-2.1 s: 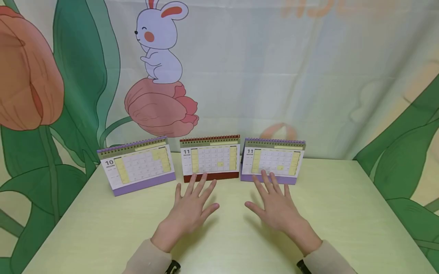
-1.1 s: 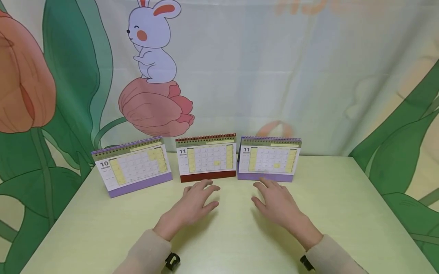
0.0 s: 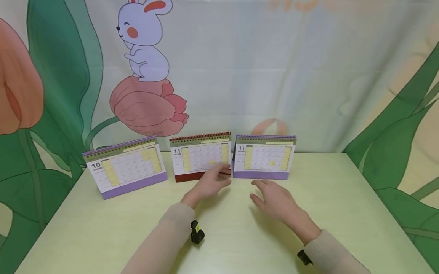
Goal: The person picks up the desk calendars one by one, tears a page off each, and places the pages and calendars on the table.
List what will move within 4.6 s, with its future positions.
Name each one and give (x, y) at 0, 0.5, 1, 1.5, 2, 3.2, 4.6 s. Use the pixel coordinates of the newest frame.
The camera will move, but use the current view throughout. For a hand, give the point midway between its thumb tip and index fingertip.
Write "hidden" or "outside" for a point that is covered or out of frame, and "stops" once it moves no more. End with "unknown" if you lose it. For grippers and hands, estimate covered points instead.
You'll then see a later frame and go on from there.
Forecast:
purple desk calendar: (264, 158) (264, 158) (265, 159) (265, 159) (266, 160) (268, 162) (261, 172)
November page of the purple calendar: (265, 157) (265, 157) (265, 158) (266, 159) (267, 159) (268, 159) (261, 169)
left hand: (225, 169) (230, 169) (234, 172) (236, 171) (237, 172) (239, 172) (228, 180)

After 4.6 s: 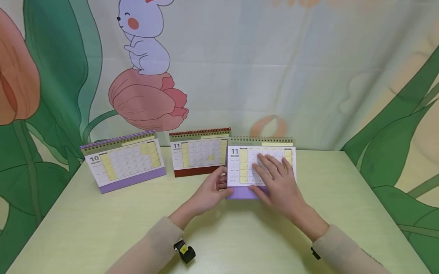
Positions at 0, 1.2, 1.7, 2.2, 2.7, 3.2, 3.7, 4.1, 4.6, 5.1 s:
purple desk calendar: (261, 168) (260, 168) (259, 167) (255, 167) (253, 168) (251, 169) stops
November page of the purple calendar: (261, 165) (262, 162) (261, 162) (258, 162) (256, 160) (255, 155) (263, 151) (267, 150) (273, 149) (277, 148)
left hand: (228, 176) (227, 178) (225, 176) (221, 176) (219, 175) (219, 176) (221, 178) stops
right hand: (243, 172) (245, 168) (241, 166) (242, 165) (241, 164) (250, 162) (259, 160) (263, 157) (266, 155) (271, 150)

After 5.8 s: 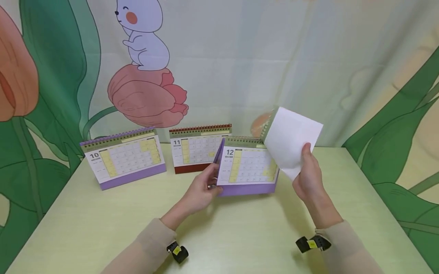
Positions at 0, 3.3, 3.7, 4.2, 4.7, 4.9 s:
purple desk calendar: (248, 167) (243, 175) (243, 173) (240, 172) stops
November page of the purple calendar: (292, 139) (323, 144) (318, 147) (318, 151) (303, 159) (299, 163)
left hand: (218, 175) (207, 178) (206, 177) stops
right hand: (285, 139) (321, 138) (314, 141) (308, 148) (293, 158) (290, 163)

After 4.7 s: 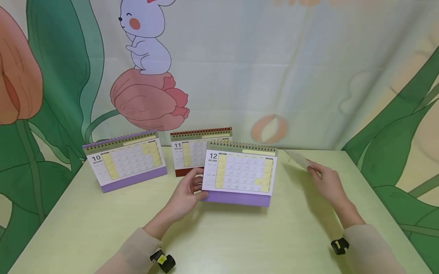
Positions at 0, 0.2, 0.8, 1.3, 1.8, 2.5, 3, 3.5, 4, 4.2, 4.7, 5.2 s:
purple desk calendar: (240, 173) (240, 173) (240, 173) (242, 174) (245, 172) (259, 170) (266, 167) (270, 161) stops
November page of the purple calendar: (303, 161) (299, 165) (315, 174) (325, 184) (331, 185) (333, 189) stops
left hand: (206, 178) (205, 178) (206, 178) (207, 178) (211, 176) (223, 173) (230, 171) (234, 168) stops
right hand: (293, 161) (290, 166) (290, 175) (297, 185) (301, 186) (293, 188) unknown

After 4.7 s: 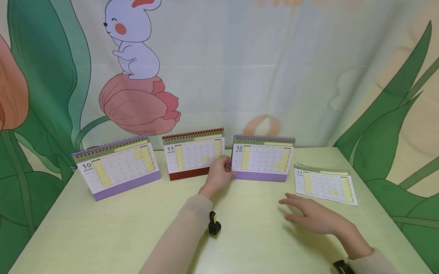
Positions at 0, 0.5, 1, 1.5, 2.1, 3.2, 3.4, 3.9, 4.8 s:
red desk calendar: (194, 154) (194, 154) (194, 154) (194, 154) (194, 154) (194, 154) (187, 155) (187, 156) (182, 150)
November page of the red calendar: (194, 153) (194, 153) (194, 153) (194, 153) (194, 153) (194, 153) (187, 154) (187, 155) (182, 147)
left hand: (228, 166) (227, 167) (221, 170) (210, 169) (175, 155) (177, 165) (178, 166) (176, 166) (177, 160)
right hand: (270, 200) (267, 203) (264, 203) stops

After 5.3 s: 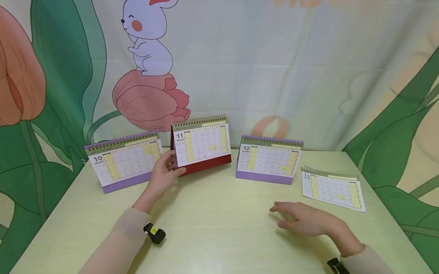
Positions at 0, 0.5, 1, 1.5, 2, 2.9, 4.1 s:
red desk calendar: (201, 145) (202, 148) (204, 153) (213, 165) (223, 173) (227, 173) (234, 178)
November page of the red calendar: (201, 143) (202, 145) (204, 150) (213, 162) (224, 170) (227, 169) (235, 164)
left hand: (183, 158) (182, 161) (182, 166) (188, 176) (195, 183) (199, 183) (207, 188)
right hand: (262, 207) (253, 201) (241, 188) (223, 179) (215, 178) (218, 177) (224, 172)

